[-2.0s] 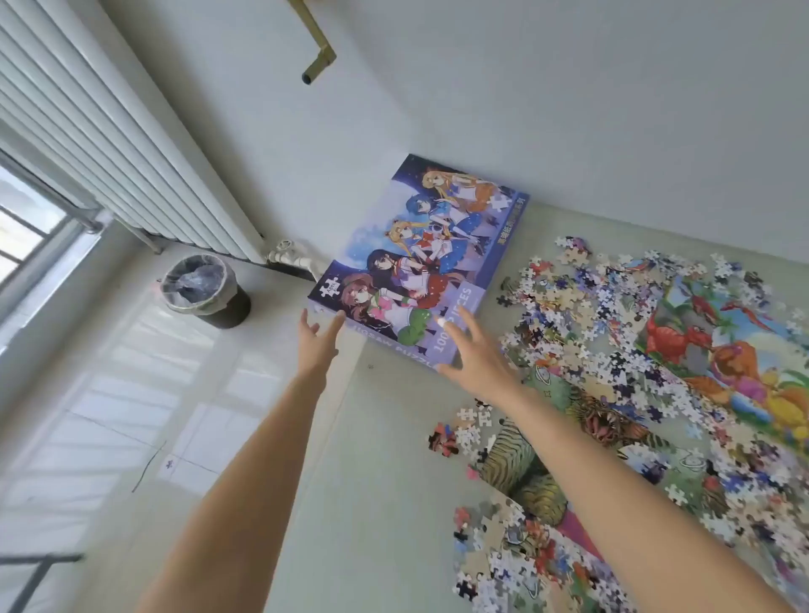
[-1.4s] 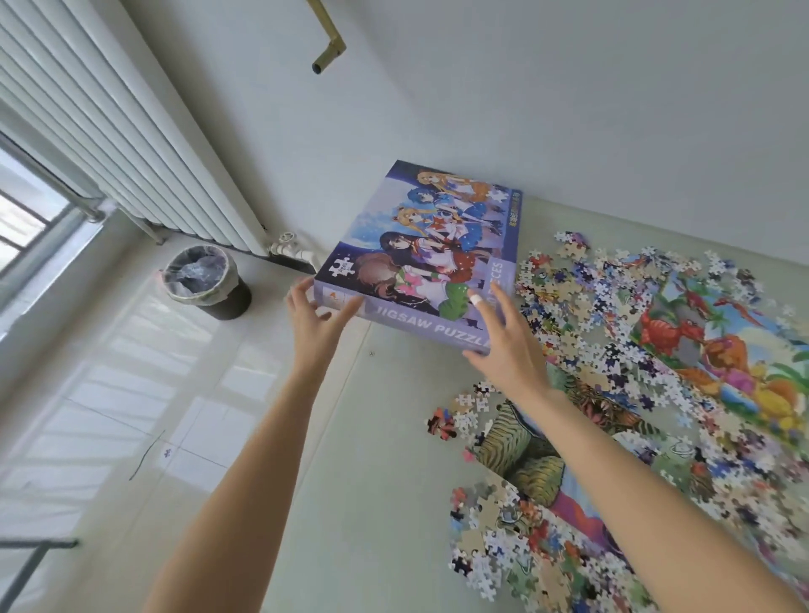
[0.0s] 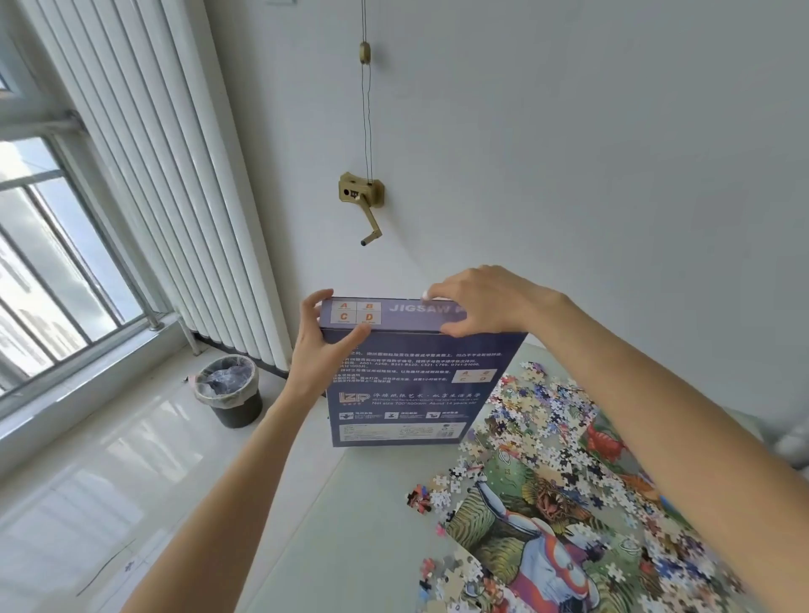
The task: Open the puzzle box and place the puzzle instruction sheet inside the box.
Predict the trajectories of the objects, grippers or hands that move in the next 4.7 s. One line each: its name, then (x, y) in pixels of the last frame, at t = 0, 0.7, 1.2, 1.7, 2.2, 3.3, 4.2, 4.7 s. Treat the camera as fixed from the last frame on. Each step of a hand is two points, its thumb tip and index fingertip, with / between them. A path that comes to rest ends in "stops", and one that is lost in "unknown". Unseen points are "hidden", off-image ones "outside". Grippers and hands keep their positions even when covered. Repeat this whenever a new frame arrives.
purple jigsaw puzzle box: (411, 373) (410, 357) (408, 352) (411, 352) (406, 350) (404, 353) (403, 352) (397, 340)
left hand: (370, 325)/(336, 295) (341, 285)/(335, 280) (315, 279)/(296, 248) (367, 300)/(334, 241) (328, 267)/(322, 246) (359, 301)/(332, 267) (354, 300)/(350, 290) (375, 298)/(377, 284)
right hand: (440, 324)/(424, 296) (485, 297)/(505, 243) (476, 261)/(508, 243) (510, 275)/(519, 244) (485, 281)/(482, 256) (490, 273)/(477, 254) (475, 289)/(472, 280) (487, 287)/(478, 282)

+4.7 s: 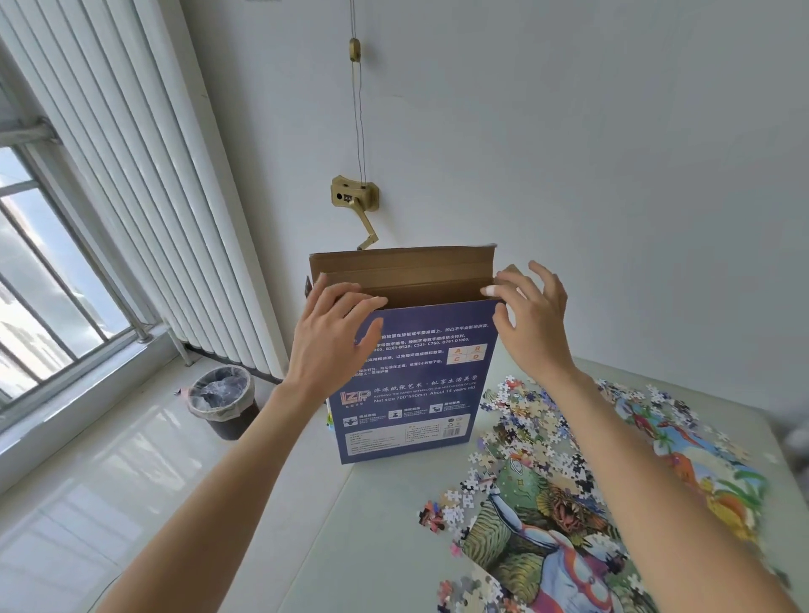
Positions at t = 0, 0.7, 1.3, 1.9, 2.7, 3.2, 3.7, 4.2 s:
dinosaur picture sheet: (702, 474) (702, 474) (726, 455) (711, 485) (653, 520) (580, 441) (509, 305) (450, 175)
Ultraman picture sheet: (546, 550) (573, 560) (569, 556) (567, 571) (566, 446) (555, 366) (623, 192) outside
left hand: (381, 316)/(382, 300) (512, 550)/(497, 503) (501, 532)/(483, 480) (507, 499)/(497, 499) (504, 490)/(531, 467) (478, 433)/(480, 424) (411, 293)/(421, 295) (336, 164)/(344, 169)
right hand: (499, 299)/(489, 293) outside (639, 493)/(643, 463) (581, 545)/(582, 522) (601, 504)/(591, 495) (623, 429)/(613, 422) (600, 300)/(601, 315) (538, 161)/(546, 182)

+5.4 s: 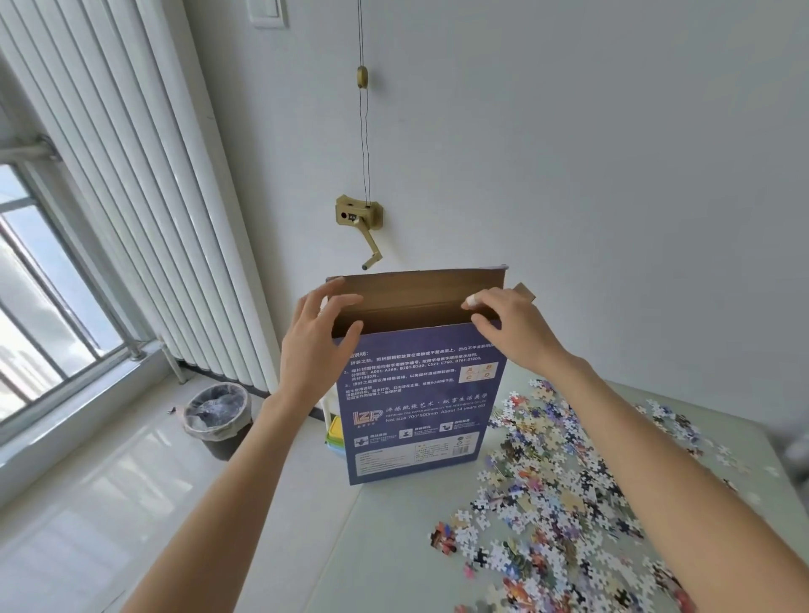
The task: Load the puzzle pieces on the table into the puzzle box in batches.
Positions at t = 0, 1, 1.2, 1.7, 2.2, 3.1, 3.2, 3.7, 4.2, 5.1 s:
handful of puzzle pieces: hidden hidden hidden hidden (525, 599) (521, 593) (525, 589) (529, 582) (520, 571) (452, 299)
handful of puzzle pieces: hidden hidden hidden hidden (558, 589) (547, 574) (550, 572) (579, 579) (600, 580) (589, 370)
left hand: (360, 320)/(358, 300) outside/(467, 557) outside/(504, 600) outside/(488, 559) outside/(508, 544) outside/(515, 561) outside/(516, 564) (540, 597)/(522, 562) (535, 582)/(523, 578) (466, 301)/(461, 279)
right hand: (474, 315)/(466, 307) outside outside outside/(604, 563) (551, 605)/(562, 565) (539, 586)/(548, 549) (541, 584)/(549, 547) (567, 579)/(578, 558) (583, 570)/(593, 557) (572, 377)/(572, 366)

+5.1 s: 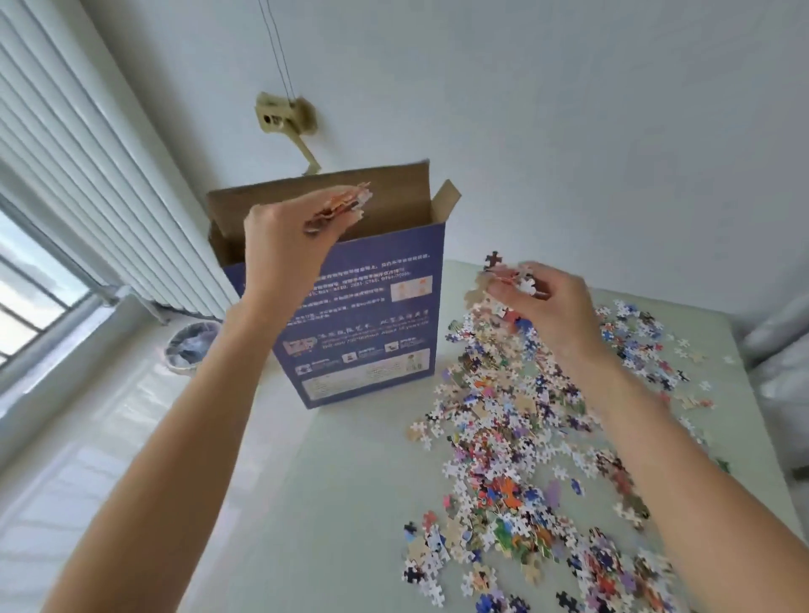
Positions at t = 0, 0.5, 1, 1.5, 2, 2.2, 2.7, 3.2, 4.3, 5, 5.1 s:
handful of puzzle pieces: (339, 207) (319, 227) hidden hidden hidden hidden hidden hidden hidden hidden hidden
handful of puzzle pieces: (508, 278) (370, 208) (370, 224) hidden hidden hidden hidden hidden hidden hidden hidden
handful of puzzle pieces: hidden hidden hidden hidden hidden hidden (472, 515) (463, 504) (385, 311) (326, 229) (330, 242)
handful of puzzle pieces: hidden hidden hidden hidden hidden hidden (506, 526) (510, 513) (501, 350) (375, 190) (368, 200)
left hand: (355, 209)/(349, 180) (338, 238)/(330, 226) (332, 233)/(331, 216) (333, 244)/(339, 237) (406, 332)/(413, 328) (452, 433)/(454, 399) (482, 557)/(472, 482) (469, 525)/(455, 490) (394, 308)/(393, 283) (330, 234)/(327, 240) (320, 240)/(333, 233)
right hand: (489, 287)/(490, 275) (360, 213)/(357, 203) (369, 229)/(352, 225) (365, 222)/(354, 219) (465, 361)/(462, 353) (517, 470)/(522, 445) (488, 538)/(526, 492) (498, 523)/(515, 501) (479, 364)/(482, 338) (365, 203)/(365, 184) (361, 213)/(358, 192)

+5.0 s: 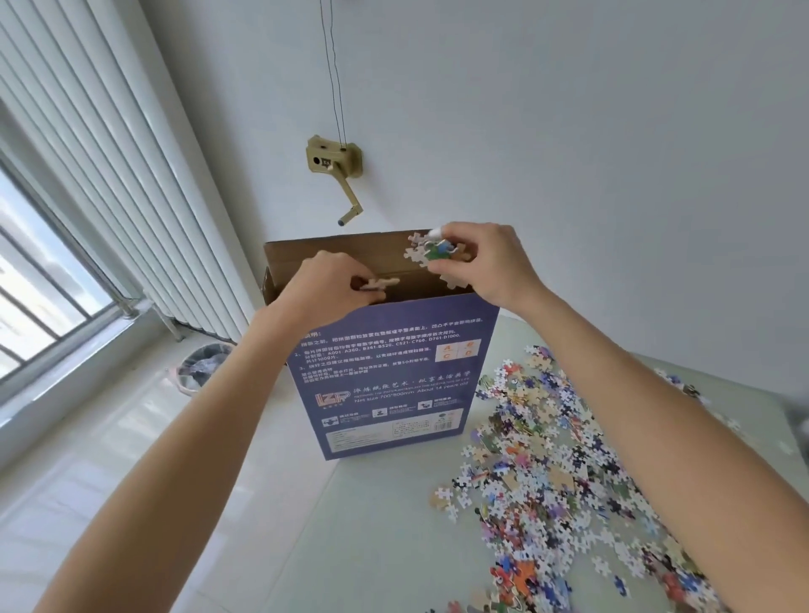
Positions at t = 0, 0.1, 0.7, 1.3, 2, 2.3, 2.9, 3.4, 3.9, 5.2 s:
handful of puzzle pieces: (436, 250) (426, 258) (418, 269) hidden hidden hidden hidden hidden hidden hidden
handful of puzzle pieces: hidden hidden hidden hidden hidden outside outside outside outside (381, 269)
handful of puzzle pieces: hidden hidden hidden hidden hidden outside outside (514, 605) (496, 606) (515, 258)
left hand: (383, 290)/(378, 294) (371, 294)/(383, 287) (374, 283)/(377, 283) (378, 298)/(385, 293) outside/(466, 535) outside/(450, 600) outside/(454, 606) outside/(466, 603) outside (391, 273)/(387, 259)
right hand: (424, 263)/(426, 242) (418, 271)/(416, 249) (412, 281)/(406, 267) (411, 267)/(402, 270) outside/(564, 575) outside/(518, 582) outside/(502, 599) outside/(519, 593) outside/(498, 577) (503, 263)/(514, 244)

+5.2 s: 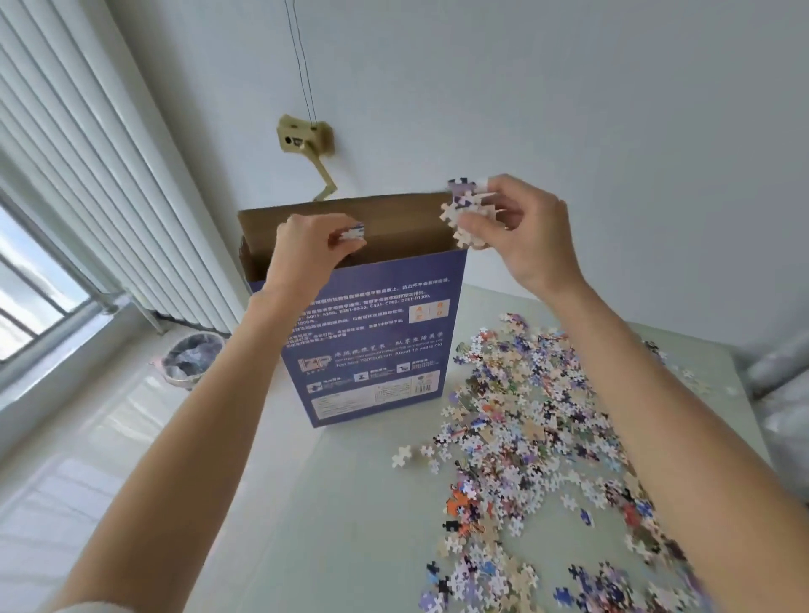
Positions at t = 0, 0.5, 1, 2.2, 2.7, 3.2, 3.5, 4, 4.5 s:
handful of puzzle pieces: (468, 212) (376, 242) hidden hidden hidden hidden hidden hidden hidden
handful of puzzle pieces: hidden hidden hidden hidden (469, 555) (466, 551) (463, 548) (474, 545) (466, 538)
handful of puzzle pieces: hidden hidden hidden (511, 529) (506, 560) (505, 537) (500, 542) (512, 547) (532, 543)
left hand: (361, 237)/(357, 225) (350, 247)/(354, 246) (354, 249)/(359, 246) (446, 477)/(438, 440) (485, 608)/(473, 519) (473, 584)/(462, 525) (464, 570)/(458, 531) (500, 565)/(473, 525) (474, 555)/(469, 540)
right hand: (457, 217)/(467, 200) (375, 238)/(372, 241) (394, 236)/(387, 232) (502, 553)/(521, 514) (496, 604)/(516, 556) (498, 574)/(503, 495) (497, 572)/(500, 515) (508, 561)/(511, 529) (532, 557)/(537, 529)

